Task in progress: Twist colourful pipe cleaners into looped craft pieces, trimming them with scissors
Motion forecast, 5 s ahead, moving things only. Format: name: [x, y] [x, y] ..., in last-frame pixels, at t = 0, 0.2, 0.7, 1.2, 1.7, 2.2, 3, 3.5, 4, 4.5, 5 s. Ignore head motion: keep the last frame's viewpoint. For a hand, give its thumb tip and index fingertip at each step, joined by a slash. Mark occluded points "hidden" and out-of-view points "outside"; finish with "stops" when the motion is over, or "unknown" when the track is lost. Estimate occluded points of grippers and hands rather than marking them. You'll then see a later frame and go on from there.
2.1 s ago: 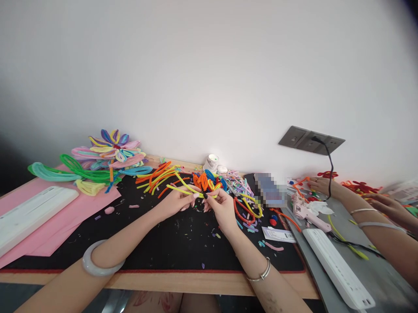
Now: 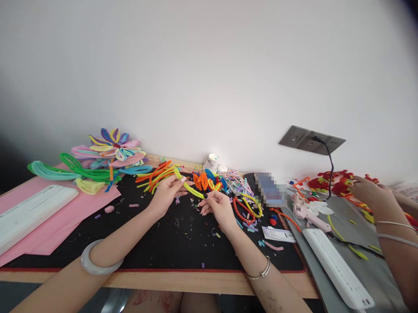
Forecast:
yellow pipe cleaner: [189, 187] [192, 188] [196, 192] [205, 183] [196, 192] [198, 203] [195, 211] [203, 197] [201, 194] [197, 192] [180, 176]
left hand: [187, 178]/[189, 181] [189, 180]/[190, 182] [193, 187]/[197, 189] [193, 189]/[192, 184] [188, 180]/[191, 183] [195, 192]/[198, 188] [199, 204]/[197, 213] [199, 202]/[205, 196] [194, 195]/[198, 190] [196, 190]/[197, 187] [185, 178]/[185, 184]
right hand: [205, 195]/[206, 199] [210, 192]/[211, 196] [207, 195]/[207, 195] [214, 190]/[215, 194] [206, 196]/[206, 195] [209, 193]/[207, 193] [204, 198]/[204, 198] [211, 192]/[212, 194] [211, 192]/[213, 198] [205, 195]/[209, 203] [205, 206]/[202, 206]

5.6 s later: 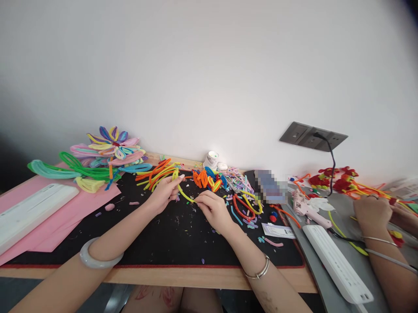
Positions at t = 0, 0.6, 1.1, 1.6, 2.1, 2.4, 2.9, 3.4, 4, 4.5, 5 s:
yellow pipe cleaner: [182, 179] [186, 184] [186, 179] [191, 183] hidden hidden hidden hidden hidden hidden hidden
yellow pipe cleaner: [184, 195] [203, 199] [213, 187] [209, 190] [206, 191] [201, 192] [198, 192] [199, 200] [202, 205] [203, 208] [203, 196]
right hand: [201, 202]/[193, 204] [198, 202]/[196, 191] [214, 187]/[214, 189] [210, 189]/[211, 191] [213, 187]/[210, 189] [207, 191]/[211, 193] [209, 190]/[208, 191] [207, 192]/[208, 196] [202, 198]/[201, 200] [204, 195]/[207, 200] [212, 188]/[213, 192]

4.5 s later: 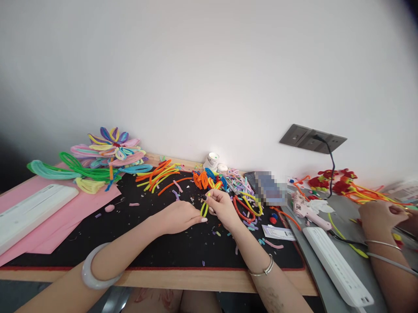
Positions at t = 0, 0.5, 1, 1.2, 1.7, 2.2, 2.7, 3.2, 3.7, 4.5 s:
yellow pipe cleaner: [204, 210] [204, 198] [205, 196] [206, 195] [206, 193] [206, 187] [205, 193] [206, 195] [207, 198] [202, 194]
left hand: [204, 218]/[193, 225] [200, 202]/[194, 208] [197, 198]/[193, 203] [198, 197]/[193, 204] [195, 195]/[197, 199] [197, 194]/[194, 205] [197, 194]/[194, 204] [197, 192]/[194, 202] [200, 198]/[196, 208] [203, 205]/[198, 212]
right hand: [205, 197]/[208, 202] [213, 190]/[214, 194] [216, 189]/[217, 197] [216, 189]/[218, 197] [217, 187]/[219, 198] [210, 195]/[207, 186] [209, 196]/[206, 197] [207, 198]/[206, 198] [203, 201]/[201, 197] [204, 200]/[206, 203]

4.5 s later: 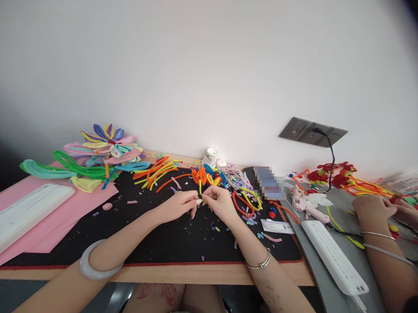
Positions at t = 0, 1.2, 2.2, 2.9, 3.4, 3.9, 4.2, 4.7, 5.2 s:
yellow pipe cleaner: hidden [187, 200] [195, 209] [193, 209] [194, 209] [193, 201] [192, 197] [196, 195] [196, 190]
yellow pipe cleaner: [201, 190] [194, 184] [203, 196] [199, 194] [200, 189] [196, 180] [196, 179] [195, 176] [191, 173]
left hand: [201, 201]/[197, 209] [196, 190]/[197, 184] [199, 198]/[198, 195] [197, 194]/[191, 198] [198, 193]/[192, 198] [192, 185]/[186, 192] [192, 184]/[186, 190] [193, 184]/[187, 191] [189, 180]/[186, 185]
right hand: [203, 196]/[204, 199] [203, 194]/[202, 195] [204, 192]/[204, 197] [204, 191]/[202, 192] [209, 188]/[209, 187] unknown

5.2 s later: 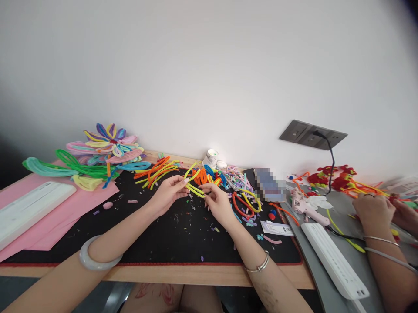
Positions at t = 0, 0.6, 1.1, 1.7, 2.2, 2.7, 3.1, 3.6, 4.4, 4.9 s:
yellow pipe cleaner: [196, 190] [200, 193] [203, 194] [203, 195] [202, 192] [202, 191] [201, 188] [199, 188] stops
yellow pipe cleaner: [192, 173] [197, 179] [196, 183] [196, 185] [194, 181] [194, 181] [192, 181] [193, 178] stops
left hand: [190, 180]/[187, 185] [195, 186]/[191, 190] [197, 190]/[195, 195] [198, 194]/[198, 195] [196, 188]/[195, 192] [195, 186]/[194, 190] [195, 188]/[194, 188] [194, 187]/[193, 185] [195, 187]/[191, 189] [195, 187]/[192, 190]
right hand: [206, 197]/[200, 189] [203, 197]/[199, 193] [206, 192]/[206, 192] [208, 190]/[209, 191] [206, 191]/[206, 190] [206, 190]/[206, 190] [208, 190]/[208, 187] [207, 192]/[209, 193] [203, 194]/[204, 190] [205, 191]/[205, 193]

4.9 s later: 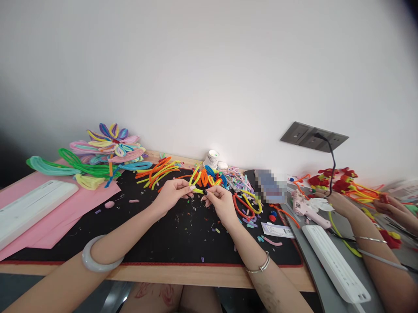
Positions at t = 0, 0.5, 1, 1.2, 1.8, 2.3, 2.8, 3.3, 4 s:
yellow pipe cleaner: [199, 191] [202, 193] [203, 199] [203, 199] [203, 194] stops
yellow pipe cleaner: [195, 178] [195, 182] [200, 188] [200, 188] [198, 181] [202, 181] [205, 189] [203, 191] [201, 193]
left hand: [196, 187]/[192, 190] [198, 193]/[196, 199] [201, 201]/[198, 208] [201, 202]/[197, 209] [199, 193]/[195, 200] [198, 191]/[201, 189] [196, 192]/[202, 190] [196, 193]/[201, 193] [197, 192]/[199, 193]

